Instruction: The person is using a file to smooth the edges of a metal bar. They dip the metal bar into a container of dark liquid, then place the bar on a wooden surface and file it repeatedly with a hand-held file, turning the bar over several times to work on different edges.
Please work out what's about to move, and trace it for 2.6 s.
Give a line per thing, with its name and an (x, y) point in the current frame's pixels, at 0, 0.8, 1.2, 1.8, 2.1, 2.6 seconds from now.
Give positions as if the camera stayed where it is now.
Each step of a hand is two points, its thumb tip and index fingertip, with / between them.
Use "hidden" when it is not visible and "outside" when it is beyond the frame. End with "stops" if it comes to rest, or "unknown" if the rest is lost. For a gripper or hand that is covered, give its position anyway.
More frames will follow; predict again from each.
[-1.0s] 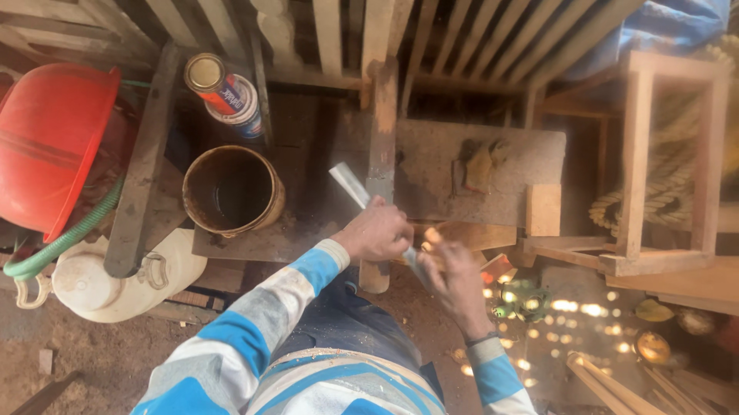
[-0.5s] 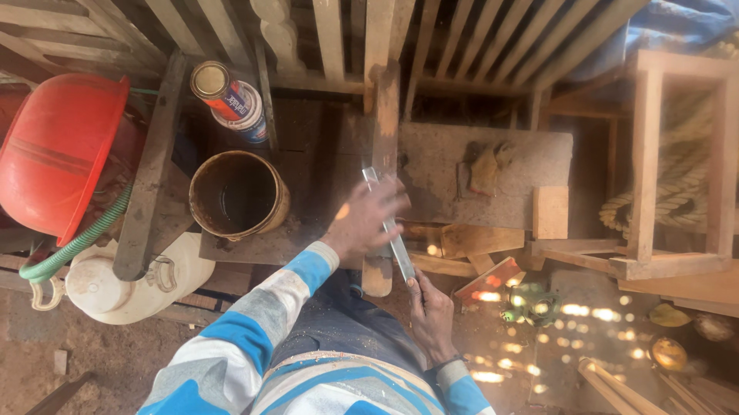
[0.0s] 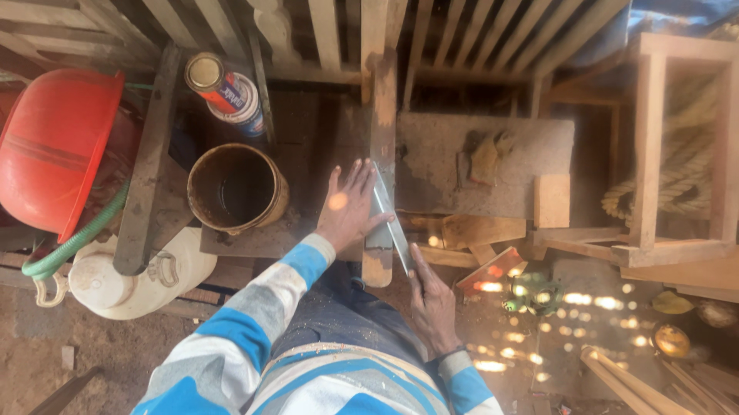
flat steel chisel blade: (393, 222) (402, 269) (389, 196) (386, 187) (394, 213) (323, 154)
left hand: (391, 218)/(371, 168) (413, 274)/(383, 215) (396, 205)/(368, 145) (395, 191)/(362, 135) (396, 216)/(367, 161) (287, 113)/(298, 119)
right hand: (411, 276)/(413, 248) (429, 332)/(420, 301) (418, 262)/(411, 237) (413, 249)/(407, 226) (426, 271)/(420, 249) (375, 212)/(366, 186)

